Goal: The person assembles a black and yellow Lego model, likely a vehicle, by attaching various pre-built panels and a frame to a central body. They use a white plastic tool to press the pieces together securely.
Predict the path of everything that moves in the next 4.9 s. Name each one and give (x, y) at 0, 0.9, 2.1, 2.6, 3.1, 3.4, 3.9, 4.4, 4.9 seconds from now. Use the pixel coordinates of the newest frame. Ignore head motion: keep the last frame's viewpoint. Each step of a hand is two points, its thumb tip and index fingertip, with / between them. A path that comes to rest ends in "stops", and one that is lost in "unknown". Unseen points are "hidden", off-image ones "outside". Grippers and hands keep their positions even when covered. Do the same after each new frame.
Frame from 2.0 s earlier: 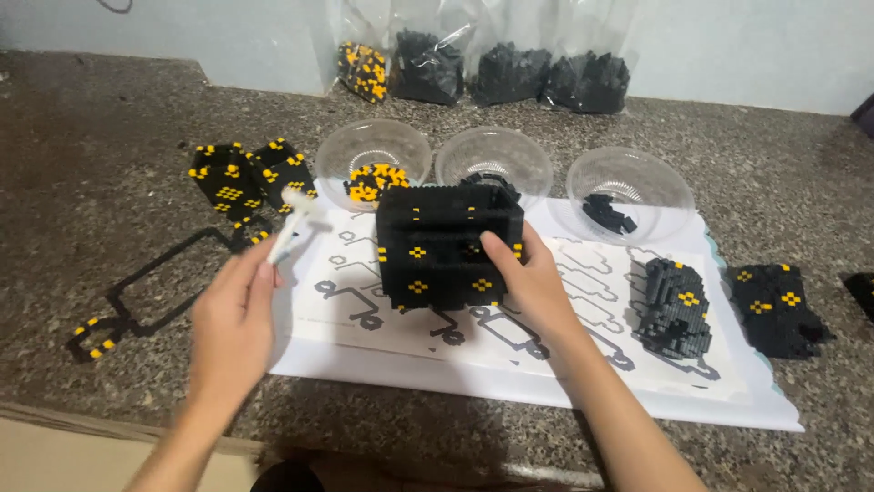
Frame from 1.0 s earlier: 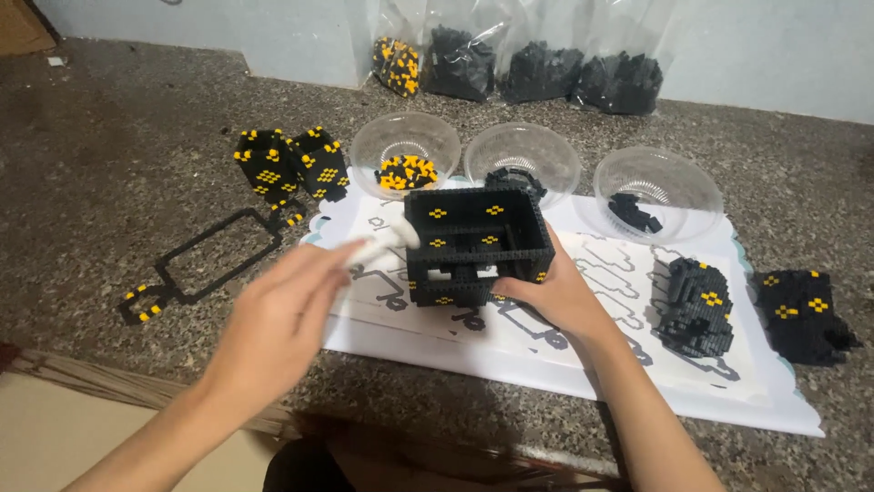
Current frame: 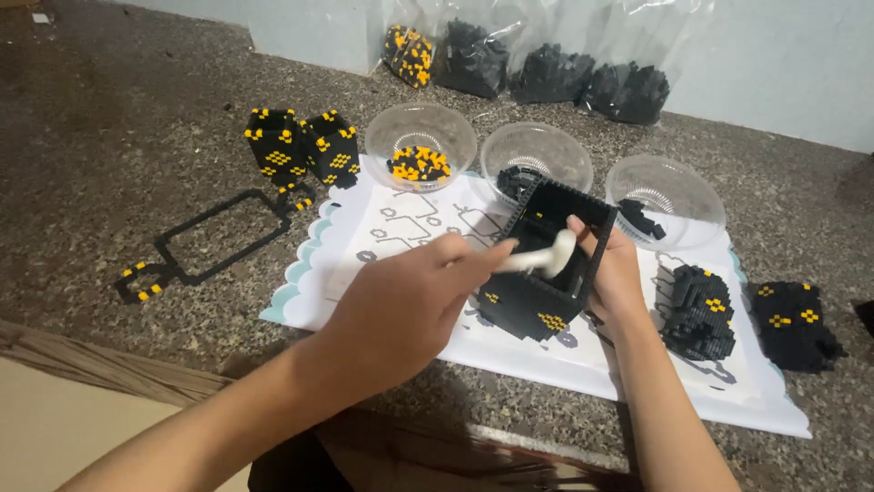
black and yellow Lego box body: (546, 262) (542, 261) (513, 258) (497, 256) (523, 242) (573, 218) (539, 235) (536, 233) (525, 234)
white plastic hammer tool: (538, 257) (502, 243) (450, 131) (421, 131) (419, 131) (477, 165) (464, 140) (468, 190) (484, 203)
left hand: (456, 294)/(504, 261) (440, 270)/(476, 237) (436, 159)/(456, 172) (411, 158)/(436, 175) (424, 153)/(439, 165) (453, 182)/(459, 187) (482, 184)/(475, 169) (503, 219)/(482, 199) (503, 228)/(487, 221)
right hand: (573, 219)/(570, 224) (568, 220)/(571, 243) (540, 222)/(528, 225) (502, 280)/(516, 234) (526, 260)/(539, 227) (577, 236)/(594, 204) (540, 253)/(567, 209) (533, 274)/(598, 194) (530, 235)/(534, 189)

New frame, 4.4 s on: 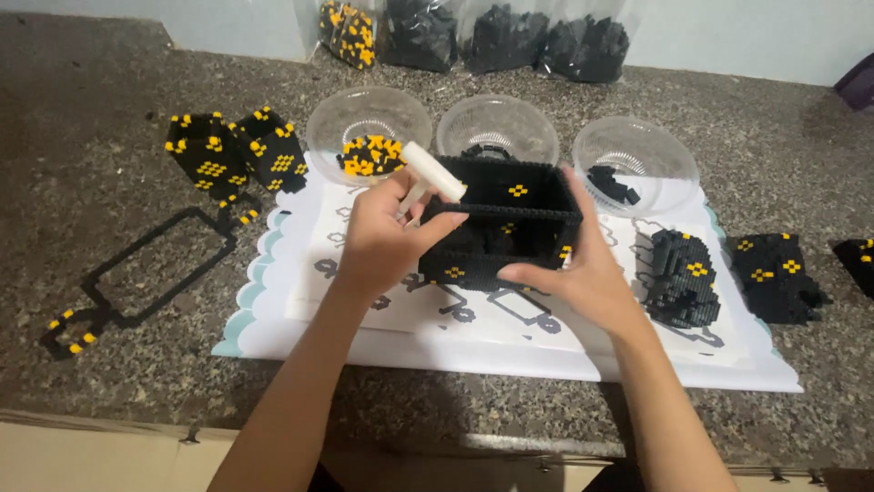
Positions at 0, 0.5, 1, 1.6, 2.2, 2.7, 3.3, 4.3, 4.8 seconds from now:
black and yellow Lego box body: (500, 224) (487, 230) (482, 230) (488, 230) (488, 229) (487, 229) (488, 228) (502, 241) (569, 201)
white plastic hammer tool: (421, 184) (437, 198) (445, 203) (447, 204) (445, 203) (444, 204) (441, 202) (350, 141) (437, 201)
left hand: (461, 214)/(437, 193) (463, 225)/(444, 218) (461, 222)/(444, 223) (463, 227)/(447, 224) (464, 225)/(444, 224) (466, 224)/(443, 223) (464, 223)/(444, 219) (396, 155)/(415, 174) (429, 214)/(426, 203)
right hand: (501, 272)/(562, 172) (492, 229)/(488, 180) (494, 220)/(493, 179) (494, 230)/(489, 200) (495, 220)/(488, 192) (494, 218)/(495, 182) (492, 225)/(504, 175) (515, 262)/(570, 186) (599, 229)/(604, 192)

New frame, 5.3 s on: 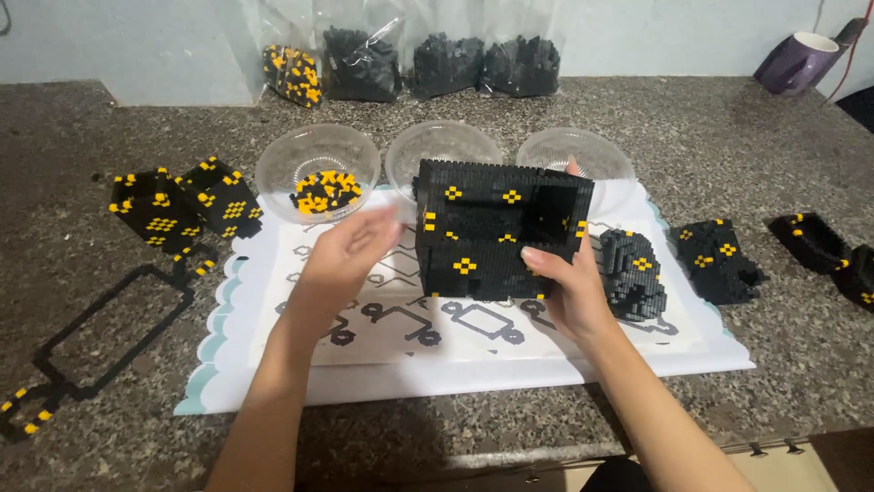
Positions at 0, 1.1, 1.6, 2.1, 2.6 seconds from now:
black and yellow Lego box body: (501, 230) (457, 244) (466, 239) (466, 243) (458, 246)
left hand: (404, 236)/(398, 211) (448, 276)/(399, 209) (482, 270)/(401, 182) (476, 271)/(398, 184) (468, 278)/(400, 187)
right hand: (523, 238)/(540, 179) (513, 256)/(518, 190) (516, 278)/(508, 217) (501, 238)/(542, 168) (470, 213)/(458, 159)

